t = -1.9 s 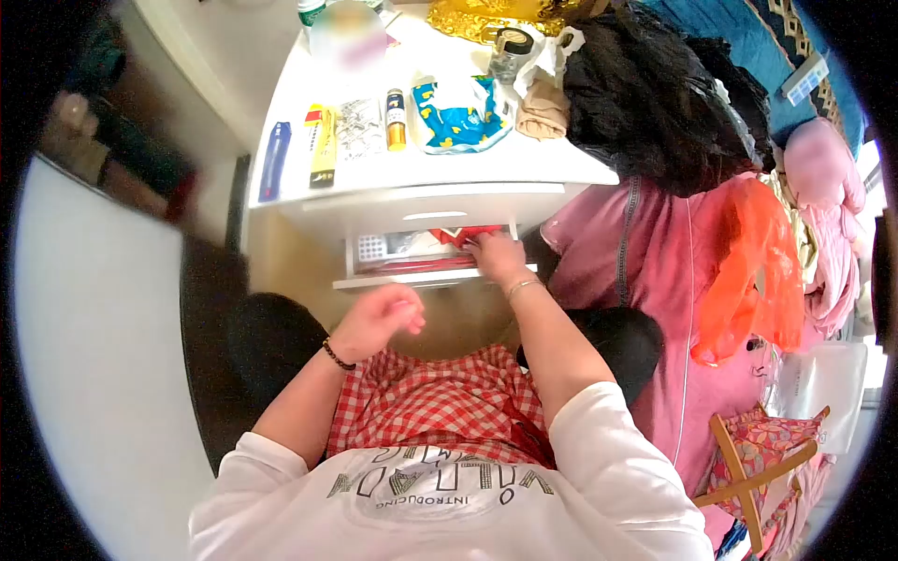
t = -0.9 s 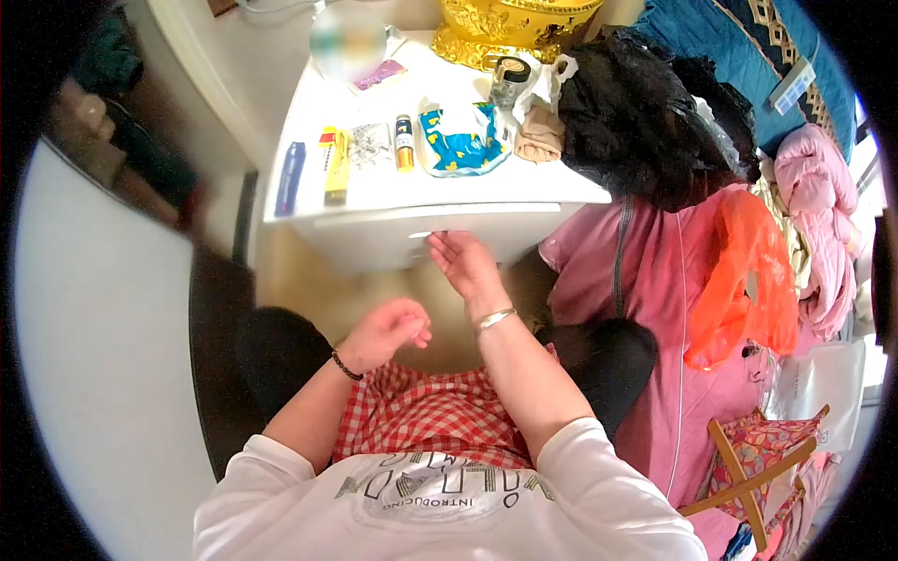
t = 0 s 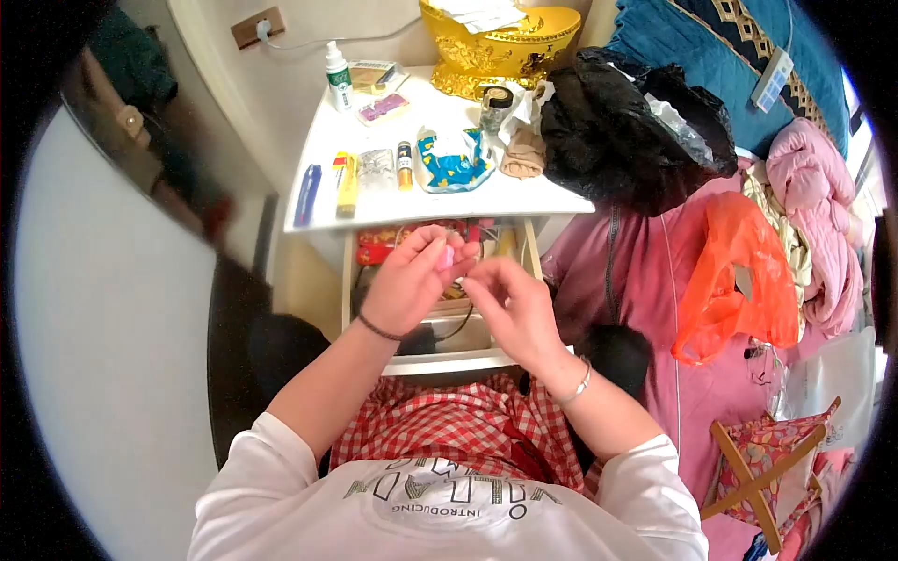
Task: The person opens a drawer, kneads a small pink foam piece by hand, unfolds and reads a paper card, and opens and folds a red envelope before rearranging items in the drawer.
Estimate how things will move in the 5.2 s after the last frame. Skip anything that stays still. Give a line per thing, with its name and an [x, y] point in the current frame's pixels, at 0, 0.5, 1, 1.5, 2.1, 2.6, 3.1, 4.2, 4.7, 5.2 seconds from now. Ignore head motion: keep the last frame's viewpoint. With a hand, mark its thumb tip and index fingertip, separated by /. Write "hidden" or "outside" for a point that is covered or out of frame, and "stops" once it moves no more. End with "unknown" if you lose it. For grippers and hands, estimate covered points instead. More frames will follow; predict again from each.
small pink foam piece: [445, 257] [455, 270] [456, 280] [453, 268] [473, 272] [474, 275] [475, 267] stops
left hand: [438, 244]/[447, 239] [459, 262]/[464, 259] [454, 264]/[468, 260] [450, 259]/[460, 248] [476, 287]/[481, 250] [480, 291]/[484, 254] [472, 282]/[477, 257] [468, 273]/[473, 253] stops
right hand: [472, 283]/[475, 281] [478, 262]/[478, 265] [471, 267]/[474, 256] [492, 267]/[487, 267] [493, 271]/[486, 276] [492, 271]/[485, 276] [487, 272]/[483, 274] [478, 277]/[478, 275] [477, 282]/[480, 274] [476, 285]/[476, 279]

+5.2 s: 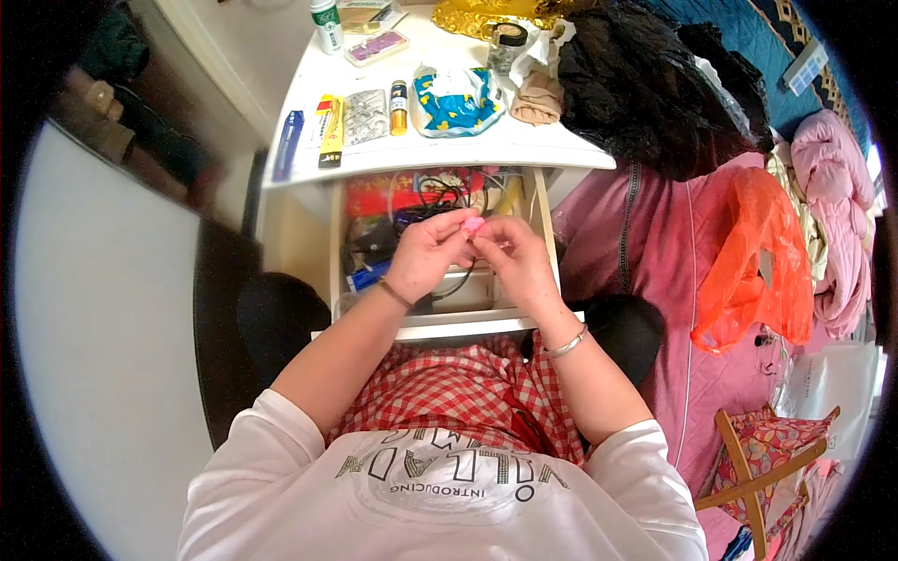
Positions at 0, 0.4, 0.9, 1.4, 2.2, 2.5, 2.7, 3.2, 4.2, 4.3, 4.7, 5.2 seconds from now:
right hand: [480, 244]/[480, 237] [482, 239]/[484, 234] [489, 239]/[491, 236] [496, 230]/[493, 214] [484, 240]/[486, 234] [486, 239]/[486, 235] [487, 242]/[487, 234] [486, 243]/[486, 233] [481, 244]/[485, 234] [481, 244]/[485, 234] [475, 253]/[481, 249] [477, 250]/[477, 239]

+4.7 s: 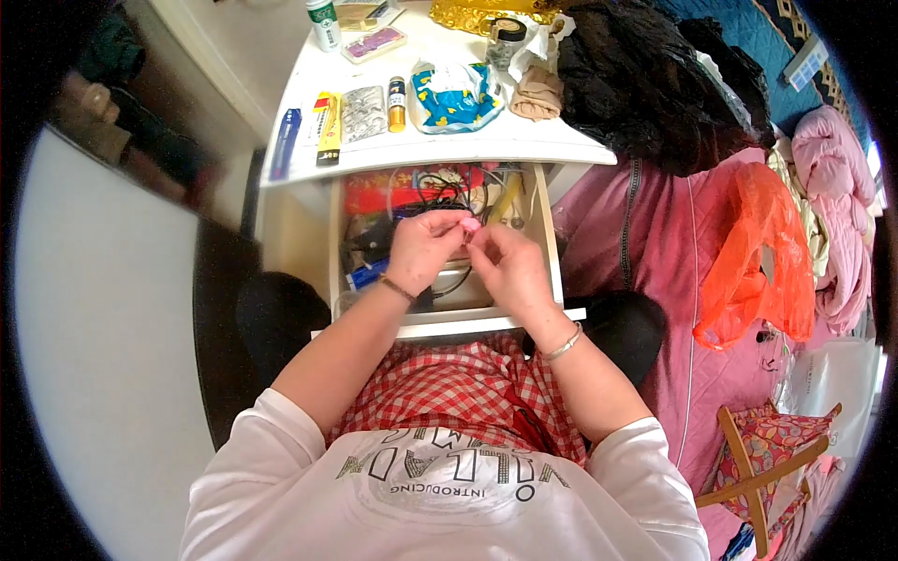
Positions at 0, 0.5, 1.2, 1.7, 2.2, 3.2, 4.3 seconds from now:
left hand: [468, 228]/[473, 219] [468, 234]/[475, 221] [467, 228]/[474, 223] [472, 230]/[478, 222] [476, 236]/[478, 225] [459, 217]/[469, 208] [463, 218]/[461, 200]
right hand: [475, 250]/[482, 245] [477, 247]/[477, 235] [500, 221]/[497, 219] [493, 225]/[491, 225] [491, 225]/[489, 219] [495, 222]/[489, 218] [480, 234]/[474, 229]

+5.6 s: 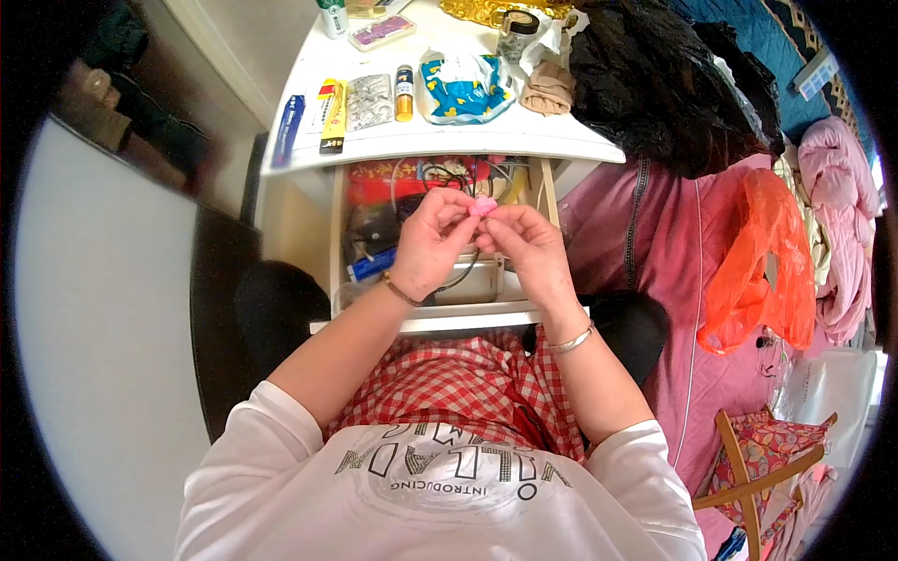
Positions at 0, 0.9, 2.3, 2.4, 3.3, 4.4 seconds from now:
left hand: [476, 219]/[472, 202] [474, 215]/[469, 202] [477, 218]/[477, 200] [479, 219]/[478, 202] [479, 221]/[479, 208] [460, 209]/[458, 201]

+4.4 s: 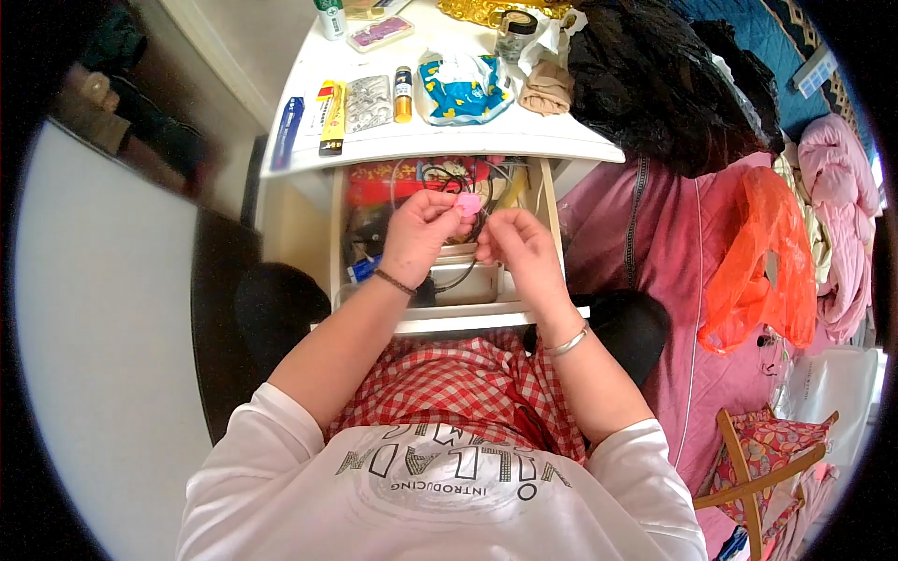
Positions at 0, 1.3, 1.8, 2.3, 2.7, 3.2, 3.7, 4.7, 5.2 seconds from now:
left hand: [459, 210]/[457, 201] [464, 212]/[463, 202] [463, 211]/[462, 202] [469, 214]/[465, 204] [474, 217]/[472, 202] stops

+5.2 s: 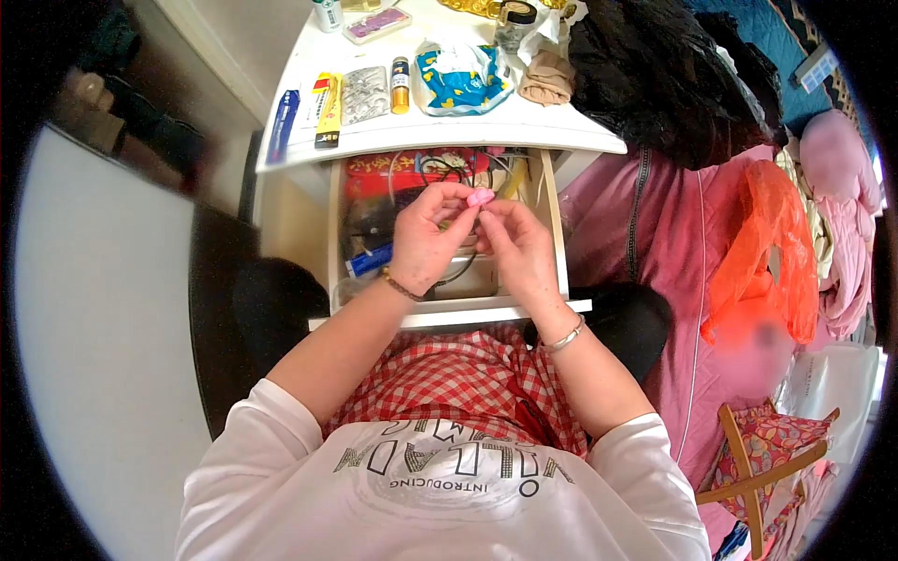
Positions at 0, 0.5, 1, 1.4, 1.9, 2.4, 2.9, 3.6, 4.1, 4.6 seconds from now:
left hand: [476, 207]/[474, 194] [475, 211]/[473, 197] [477, 210]/[475, 198] [477, 211]/[475, 201] [474, 211]/[470, 200] [467, 204]/[461, 197] [460, 200]/[455, 195] [462, 200]/[457, 197] [470, 207]/[464, 200] [474, 211]/[469, 201]

